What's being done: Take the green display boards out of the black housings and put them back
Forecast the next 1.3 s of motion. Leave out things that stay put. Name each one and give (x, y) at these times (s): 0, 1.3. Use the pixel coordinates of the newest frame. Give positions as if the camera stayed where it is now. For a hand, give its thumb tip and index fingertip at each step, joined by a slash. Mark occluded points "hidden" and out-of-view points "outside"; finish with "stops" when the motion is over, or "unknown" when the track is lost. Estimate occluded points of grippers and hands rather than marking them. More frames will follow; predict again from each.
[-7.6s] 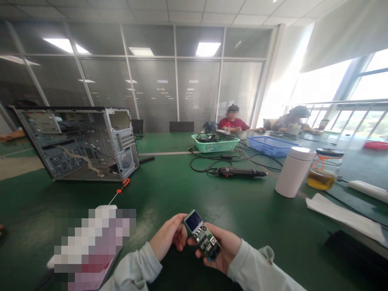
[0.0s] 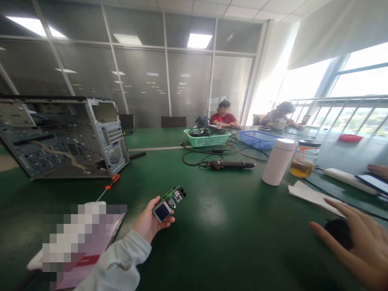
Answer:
green circuit board with small display: (169, 204) (179, 228)
black plastic housing: (341, 233) (324, 228)
left hand: (162, 198)/(170, 206) (171, 200)/(177, 218)
right hand: (318, 223)/(322, 202) (187, 218)/(177, 237)

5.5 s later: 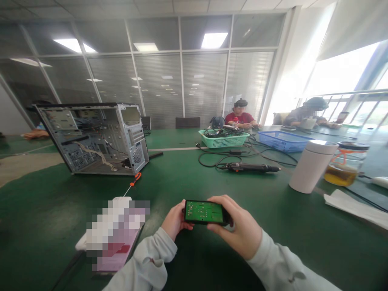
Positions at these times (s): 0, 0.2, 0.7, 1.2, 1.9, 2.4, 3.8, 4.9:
green circuit board with small display: (204, 212) (205, 214) (210, 205) (211, 206) (212, 207) (213, 208) (185, 201) (187, 202)
black plastic housing: (207, 215) (208, 216) (212, 216) (213, 218) (217, 211) (217, 213) (224, 204) (219, 207)
left hand: (190, 199)/(194, 207) (191, 199)/(199, 206) (193, 202)/(201, 218) (191, 199)/(200, 222) (203, 214)/(200, 202) (204, 214)/(201, 208) (184, 197)/(194, 202) (187, 196)/(196, 202)
right hand: (214, 223)/(210, 204) (213, 222)/(209, 206) (216, 216)/(224, 212) (216, 205)/(221, 224) (225, 216)/(222, 197) (222, 218)/(221, 196) (228, 194)/(226, 205) (222, 220)/(218, 207)

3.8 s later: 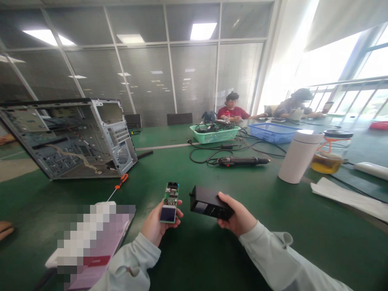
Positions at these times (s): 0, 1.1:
right hand: (214, 192)/(214, 204) (206, 222)/(204, 207)

